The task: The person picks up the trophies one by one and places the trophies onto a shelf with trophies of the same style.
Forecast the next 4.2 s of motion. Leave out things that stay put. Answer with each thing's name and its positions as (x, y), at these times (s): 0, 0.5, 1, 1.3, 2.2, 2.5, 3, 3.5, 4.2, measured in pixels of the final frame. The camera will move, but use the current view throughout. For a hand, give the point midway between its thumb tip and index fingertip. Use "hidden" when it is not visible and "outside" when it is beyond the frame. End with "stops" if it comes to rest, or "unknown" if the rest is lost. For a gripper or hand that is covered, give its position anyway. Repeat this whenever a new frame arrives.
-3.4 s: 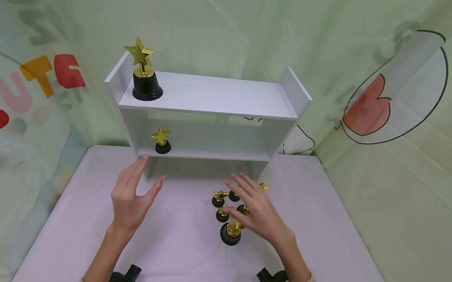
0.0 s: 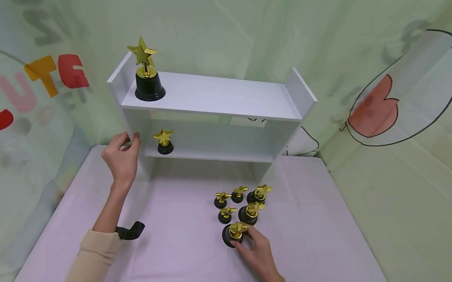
large gold star trophy with black base: (235, 233) (236, 235) (235, 231) (232, 224) (225, 204) (224, 195) (218, 177) (214, 162) (209, 122)
right hand: (244, 234) (245, 238) (245, 235) (243, 230) (238, 211) (235, 201) (229, 184) (227, 167) (224, 129)

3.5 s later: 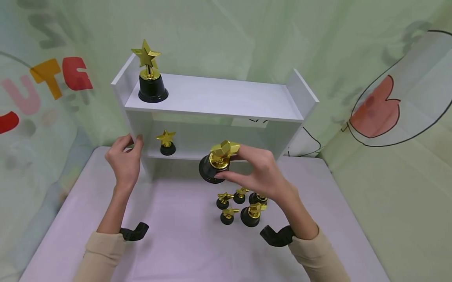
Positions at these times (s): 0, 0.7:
large gold star trophy with black base: (218, 162) (213, 123)
right hand: (229, 167) (226, 130)

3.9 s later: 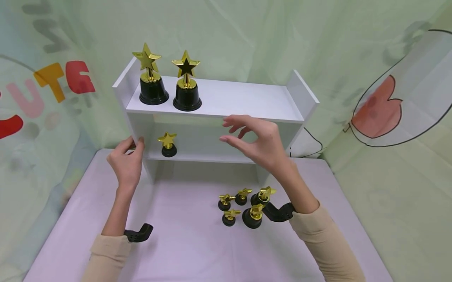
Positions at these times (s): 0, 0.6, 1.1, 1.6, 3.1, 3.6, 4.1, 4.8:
right hand: (234, 132) (245, 166) (253, 187) (255, 199) (263, 209) (265, 214) stops

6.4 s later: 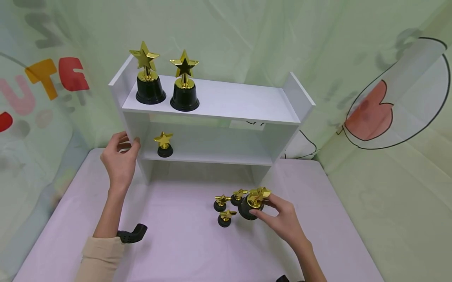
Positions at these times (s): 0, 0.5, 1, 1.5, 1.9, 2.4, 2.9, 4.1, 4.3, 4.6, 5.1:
large gold star trophy with black base: (253, 203) (248, 195) (244, 187) (243, 174) (241, 149) (232, 110) (226, 94) (223, 89) stops
right hand: (264, 205) (261, 197) (257, 189) (256, 177) (254, 153) (244, 114) (236, 98) (252, 95) (258, 103) (259, 121) (262, 152)

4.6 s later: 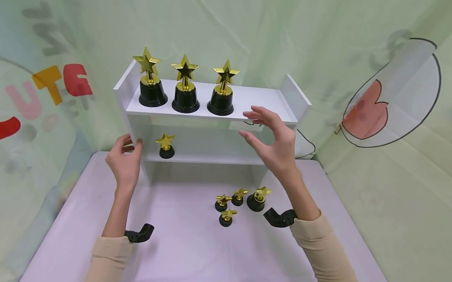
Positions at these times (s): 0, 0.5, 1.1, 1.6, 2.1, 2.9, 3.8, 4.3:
right hand: (257, 121) (261, 151) (266, 171) (268, 180) (270, 186) (268, 193) (269, 199) (272, 201)

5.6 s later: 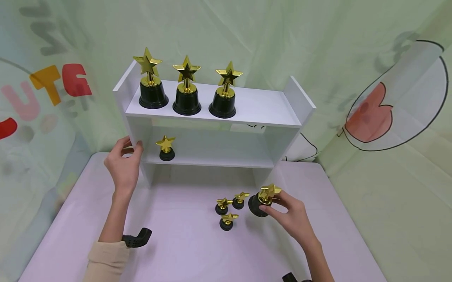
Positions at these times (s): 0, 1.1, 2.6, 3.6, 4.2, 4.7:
large gold star trophy with black base: (263, 201) (261, 179) (269, 106) (264, 96) stops
right hand: (273, 200) (273, 181) (279, 109) (273, 96) (278, 99) (286, 113)

